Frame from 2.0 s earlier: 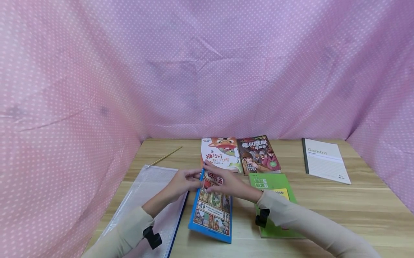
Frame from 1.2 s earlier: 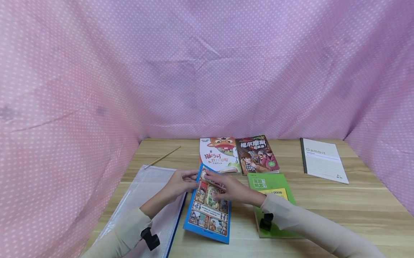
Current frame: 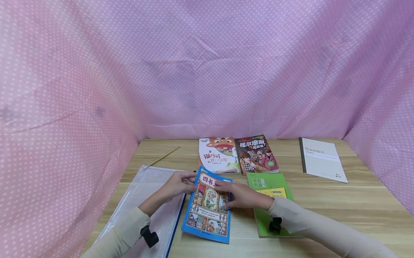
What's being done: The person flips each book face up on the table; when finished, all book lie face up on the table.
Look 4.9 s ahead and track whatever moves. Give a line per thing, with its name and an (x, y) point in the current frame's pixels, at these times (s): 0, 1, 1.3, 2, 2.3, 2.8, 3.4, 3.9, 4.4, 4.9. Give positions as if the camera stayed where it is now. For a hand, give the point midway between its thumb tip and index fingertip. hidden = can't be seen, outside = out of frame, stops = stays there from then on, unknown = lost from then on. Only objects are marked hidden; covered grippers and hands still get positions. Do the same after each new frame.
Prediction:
blue illustrated book: (210, 202) (215, 205) (217, 205) (221, 205) stops
left hand: (196, 183) (197, 190) (198, 191) (202, 193) (202, 194) (202, 194) (201, 194) stops
right hand: (216, 200) (221, 201) (223, 201) (227, 200) (228, 200) (232, 199) (232, 198) (231, 197) (231, 195) (231, 194)

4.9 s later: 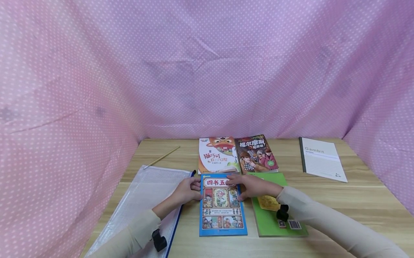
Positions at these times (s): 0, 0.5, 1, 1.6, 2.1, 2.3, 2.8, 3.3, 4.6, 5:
left hand: (201, 191) (200, 191) (201, 191) (213, 180) (235, 187) (242, 191) (249, 197) (251, 198) stops
right hand: (231, 194) (230, 193) (231, 194) (238, 187) (257, 180) (262, 179) (276, 181) (280, 183) stops

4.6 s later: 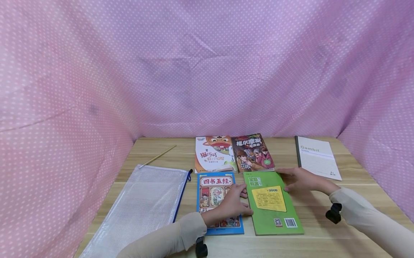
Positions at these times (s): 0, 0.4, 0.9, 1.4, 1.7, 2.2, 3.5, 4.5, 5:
right hand: (279, 182) (280, 183) (280, 183) (279, 182) (280, 182) (281, 180) (281, 172) (277, 168) (274, 168)

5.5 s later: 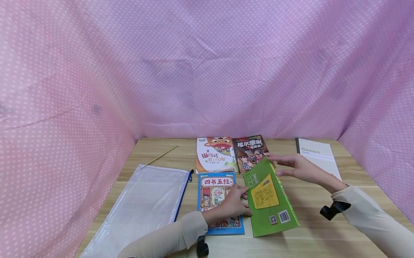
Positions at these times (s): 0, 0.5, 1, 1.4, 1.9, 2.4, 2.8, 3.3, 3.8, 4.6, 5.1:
green book: (268, 195) (266, 195) (263, 195) (260, 194) (256, 194) (255, 194) (253, 193) (250, 194) (246, 194) (242, 195) (240, 195)
left hand: (251, 202) (252, 202) (254, 200) (257, 192) (254, 182) (251, 177) (248, 175) (243, 173) (237, 171) (231, 173) (226, 175)
right hand: (271, 166) (267, 166) (263, 165) (260, 165) (255, 166) (253, 168) (251, 171) (247, 177) (244, 183) (242, 190) (241, 192)

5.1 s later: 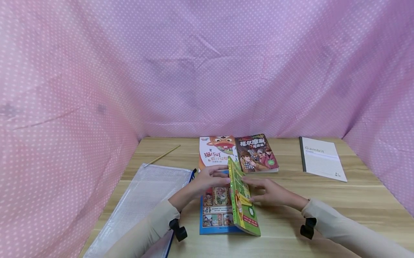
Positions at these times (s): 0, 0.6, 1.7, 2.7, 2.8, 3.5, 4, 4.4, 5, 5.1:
green book: (242, 194) (239, 195) (242, 197) (252, 198) (253, 198) (259, 199) (263, 199) (266, 200) stops
left hand: (228, 174) (223, 174) (223, 179) (233, 180) (234, 181) (238, 184) (241, 184) (243, 185) stops
right hand: (244, 191) (244, 193) (248, 195) (258, 195) (259, 195) (266, 195) (270, 195) (272, 195) (275, 195) (276, 195)

